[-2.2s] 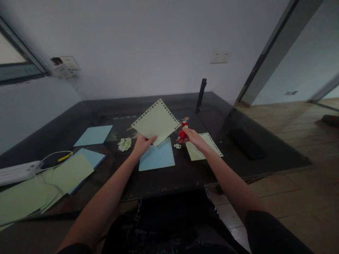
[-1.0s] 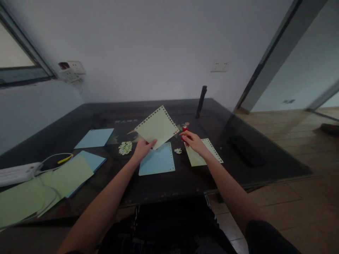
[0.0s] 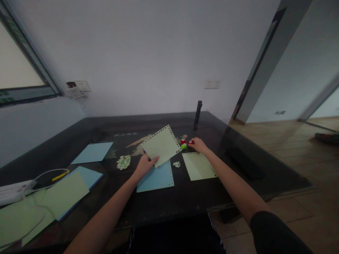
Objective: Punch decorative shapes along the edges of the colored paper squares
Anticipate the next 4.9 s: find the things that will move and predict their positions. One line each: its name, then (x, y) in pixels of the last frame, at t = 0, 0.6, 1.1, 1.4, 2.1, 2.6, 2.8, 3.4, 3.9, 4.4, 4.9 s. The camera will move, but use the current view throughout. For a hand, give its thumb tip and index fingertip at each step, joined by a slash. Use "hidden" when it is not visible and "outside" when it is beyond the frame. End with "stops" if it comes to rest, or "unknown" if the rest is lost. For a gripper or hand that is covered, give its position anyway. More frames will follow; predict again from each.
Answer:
green paper square with punched edges: (162, 145) (164, 147) (169, 148) (174, 146) (201, 153) (202, 164) stops
left hand: (159, 158)/(158, 160) (160, 159)/(159, 163) (159, 157)/(157, 161) (162, 154)/(160, 160) (187, 159)/(186, 156) (189, 169)/(189, 165) (189, 169)/(189, 165) (189, 170)/(189, 168) (184, 164)/(184, 164) (157, 162)/(159, 157) (160, 164)/(160, 157)
right hand: (189, 145)/(190, 145) (183, 141)/(182, 143) (181, 149)/(184, 150) (185, 148)/(188, 150) (212, 155)/(213, 152) (213, 163)/(213, 160) (214, 164)/(213, 160) (212, 166)/(211, 164) (212, 163)/(210, 162) (171, 160)/(169, 156) (167, 162)/(166, 156)

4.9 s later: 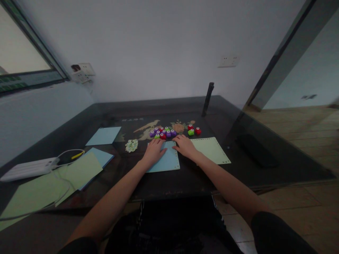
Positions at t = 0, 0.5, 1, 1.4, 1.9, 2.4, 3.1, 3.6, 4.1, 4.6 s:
blue paper square with punched edges: (164, 157) (164, 157) (163, 156) (164, 147) (171, 135) (170, 133) (200, 113) (205, 113) (206, 112) (198, 115)
purple craft punch: (173, 133) (173, 133) (173, 133) (173, 133) (173, 133) (173, 133) (173, 133) (174, 133) (174, 131) (178, 141)
left hand: (166, 148)/(166, 141) (166, 149)/(167, 141) (165, 148)/(166, 142) (158, 138)/(152, 128) (161, 139)/(161, 141) (161, 139)/(161, 140) (166, 140)/(169, 139) (174, 135)/(174, 131) (178, 134)/(176, 131) (182, 142)/(182, 137)
right hand: (173, 147)/(172, 140) (175, 147)/(174, 142) (174, 148)/(176, 148) (176, 140)/(179, 140) (183, 132)/(184, 132) (180, 140)/(180, 139) (199, 128)/(199, 128) (196, 129)/(197, 130) (197, 128)/(198, 129) (195, 131)/(196, 129)

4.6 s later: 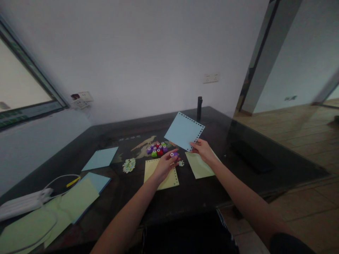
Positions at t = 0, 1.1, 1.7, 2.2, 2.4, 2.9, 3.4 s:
blue paper square with punched edges: (184, 131) (179, 132) (179, 131) (180, 131) (178, 133) (174, 137) (174, 141)
right hand: (189, 143)/(190, 142) (183, 148)/(184, 145) (183, 148)/(183, 145) (183, 148)/(184, 145) (182, 149)/(183, 146) (180, 151)/(181, 150) (180, 152)/(180, 151)

